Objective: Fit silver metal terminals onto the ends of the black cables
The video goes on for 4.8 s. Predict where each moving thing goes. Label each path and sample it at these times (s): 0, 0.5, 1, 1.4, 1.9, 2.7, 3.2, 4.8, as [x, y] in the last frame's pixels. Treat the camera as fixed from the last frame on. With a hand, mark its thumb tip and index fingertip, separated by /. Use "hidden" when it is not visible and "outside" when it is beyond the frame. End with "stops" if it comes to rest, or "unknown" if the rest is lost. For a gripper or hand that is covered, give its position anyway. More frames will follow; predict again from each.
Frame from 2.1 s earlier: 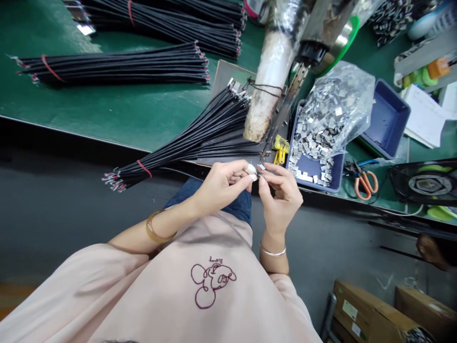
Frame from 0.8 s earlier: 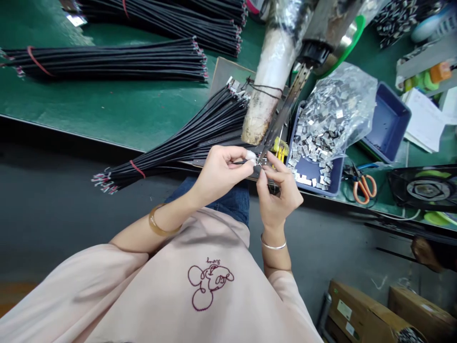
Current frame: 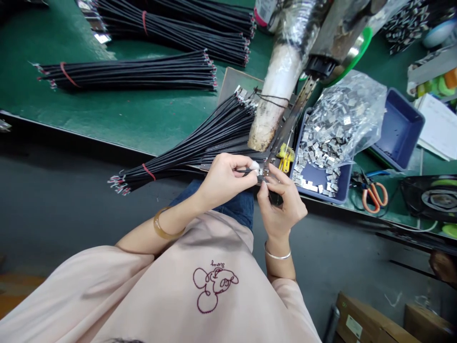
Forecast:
black cable: [243, 171] [244, 170] [244, 177] [243, 187] [240, 184] [241, 178] [242, 171] [247, 199]
silver metal terminal: [265, 172] [268, 170] [266, 181] [268, 189] [269, 180] [266, 179] [266, 171] [268, 200]
left hand: [257, 175]/[257, 181] [259, 173]/[259, 177] [262, 183]/[257, 191] [262, 192]/[252, 206] [260, 187]/[262, 191] [257, 180]/[260, 185] [260, 171]/[257, 178] [258, 198]/[259, 203]
right hand: [263, 183]/[263, 185] [264, 177]/[264, 177] [267, 188]/[266, 187] [273, 180]/[277, 184] [282, 186]/[282, 186] [292, 192]/[300, 185] [268, 182]/[268, 181] [343, 226]/[386, 225]

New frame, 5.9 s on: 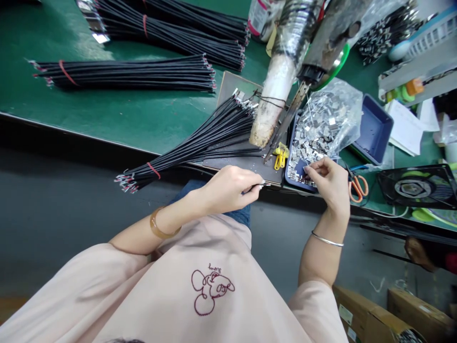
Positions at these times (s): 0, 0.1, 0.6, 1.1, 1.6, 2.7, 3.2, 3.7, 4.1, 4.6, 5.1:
black cable: [248, 190] [249, 186] [243, 175] [246, 177] [241, 176] [247, 168] [247, 162] [247, 164] [246, 169] [246, 166] [246, 173]
silver metal terminal: hidden hidden [297, 175] [264, 173] [265, 172] [267, 167] [267, 161] [267, 163] [267, 170] [267, 164] [269, 176]
left hand: [256, 185]/[258, 191] [257, 186]/[259, 191] [261, 176]/[258, 182] [263, 180]/[261, 183] [261, 179]/[257, 187] [261, 173]/[262, 175] [261, 164]/[262, 167] [259, 167]/[263, 169] [259, 173]/[259, 178] [261, 168]/[259, 171] [264, 177]/[260, 183]
right hand: [306, 169]/[310, 171] [305, 169]/[309, 171] [302, 172]/[302, 177] [267, 179]/[267, 179] [270, 181]/[268, 180] [267, 178]/[268, 178] [266, 173]/[266, 174] [265, 173]/[265, 172] [267, 178]/[268, 177] [265, 172]/[265, 172] [266, 182]/[268, 182]

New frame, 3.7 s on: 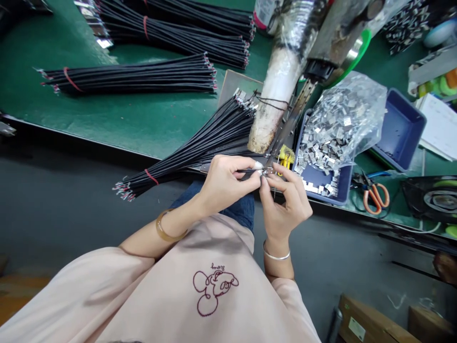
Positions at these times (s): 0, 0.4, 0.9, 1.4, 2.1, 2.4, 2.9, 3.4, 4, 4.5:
black cable: [246, 171] [245, 175] [245, 173] [244, 181] [240, 194] [240, 188] [242, 188] [242, 177] [243, 170] [248, 197]
silver metal terminal: [268, 171] [267, 178] [267, 172] [269, 185] [263, 190] [270, 180] [267, 188] [267, 176] [268, 170] [269, 202]
left hand: [258, 175]/[263, 176] [259, 181]/[259, 186] [260, 176]/[259, 178] [264, 186]/[258, 192] [254, 197]/[255, 201] [257, 189]/[264, 193] [260, 191]/[259, 196] [261, 181]/[257, 186] [261, 175]/[258, 177] [258, 201]/[256, 208]
right hand: [265, 181]/[265, 181] [267, 186]/[268, 186] [265, 180]/[265, 181] [266, 191]/[267, 191] [269, 185]/[271, 188] [293, 191]/[292, 192] [274, 187]/[273, 193] [267, 188]/[267, 189] [267, 184]/[267, 187] unknown

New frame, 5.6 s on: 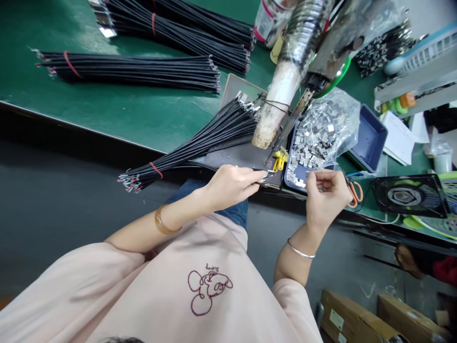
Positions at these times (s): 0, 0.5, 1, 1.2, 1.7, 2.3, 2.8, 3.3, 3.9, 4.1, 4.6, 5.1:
black cable: hidden [246, 178] [245, 182] [243, 178] [244, 170] [246, 163] [248, 164] [248, 167] [248, 173] [248, 178] [245, 184] [244, 175]
silver metal terminal: hidden [266, 172] [265, 173] [273, 168] [266, 170] [267, 165] [268, 166] [268, 167] [269, 173] [270, 181] [265, 181] [270, 175]
left hand: [255, 179]/[263, 176] [263, 178]/[259, 185] [261, 181]/[260, 186] [263, 179]/[261, 183] [262, 172]/[259, 180] [260, 166]/[253, 173] [258, 169]/[253, 176] [258, 171]/[256, 177] [262, 175]/[259, 182] [264, 183]/[258, 185] [257, 187]/[261, 191] [261, 175]/[262, 181]
right hand: [309, 174]/[311, 180] [268, 178]/[266, 178] [267, 181]/[265, 183] [275, 182]/[272, 179] [270, 183]/[270, 183] [269, 178]/[268, 179] [268, 175]/[267, 175] [267, 174]/[269, 174] [268, 180]/[269, 179] [275, 179]/[278, 181] [270, 177]/[272, 179] [288, 186]/[295, 179]

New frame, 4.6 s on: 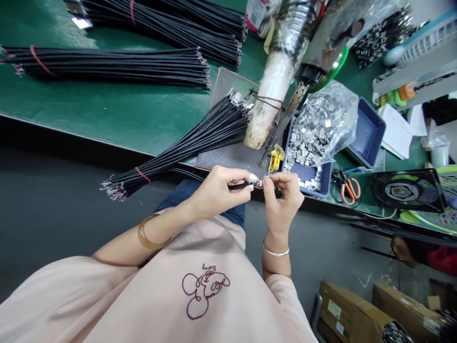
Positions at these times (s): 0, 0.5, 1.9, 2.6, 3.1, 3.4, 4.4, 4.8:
black cable: [239, 186] [238, 177] [244, 196] hidden hidden hidden hidden hidden
silver metal terminal: [260, 183] [264, 176] [262, 194] hidden hidden hidden hidden hidden
silver metal terminal: hidden hidden hidden hidden [283, 189] [271, 176] [264, 172] [261, 178]
left hand: [252, 189]/[256, 193] [256, 176]/[257, 182] [254, 196]/[256, 199] [249, 173]/[248, 166] [255, 182]/[253, 183] [254, 179]/[255, 183] [261, 184]/[253, 189] [257, 186]/[256, 187]
right hand: [265, 178]/[267, 180] [284, 187]/[291, 180] unknown

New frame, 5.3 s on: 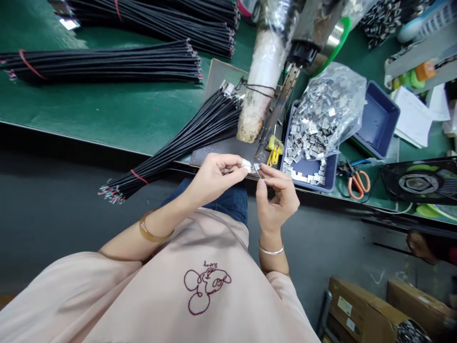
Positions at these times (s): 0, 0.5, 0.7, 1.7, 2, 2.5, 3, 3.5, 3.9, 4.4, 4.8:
black cable: [231, 170] [231, 164] [231, 165] [235, 164] [236, 164] [241, 180] [230, 175] [231, 175] [232, 170] [234, 162] [233, 165]
left hand: [252, 171]/[245, 178] [251, 165]/[246, 176] [252, 166]/[244, 175] [251, 165]/[250, 172] [249, 166]/[247, 173] [250, 178]/[255, 182] [249, 176]/[247, 183] [251, 178]/[248, 184] [252, 171]/[248, 178] [252, 163]/[248, 169] [251, 166]/[246, 172]
right hand: [260, 181]/[260, 181] [258, 180]/[258, 180] [255, 179]/[255, 183] [258, 171]/[257, 170] [258, 174]/[258, 174] [267, 171]/[269, 174] [272, 180]/[272, 175] [268, 177]/[268, 179] [263, 177]/[264, 176] [257, 168]/[256, 167] [255, 177]/[256, 180]

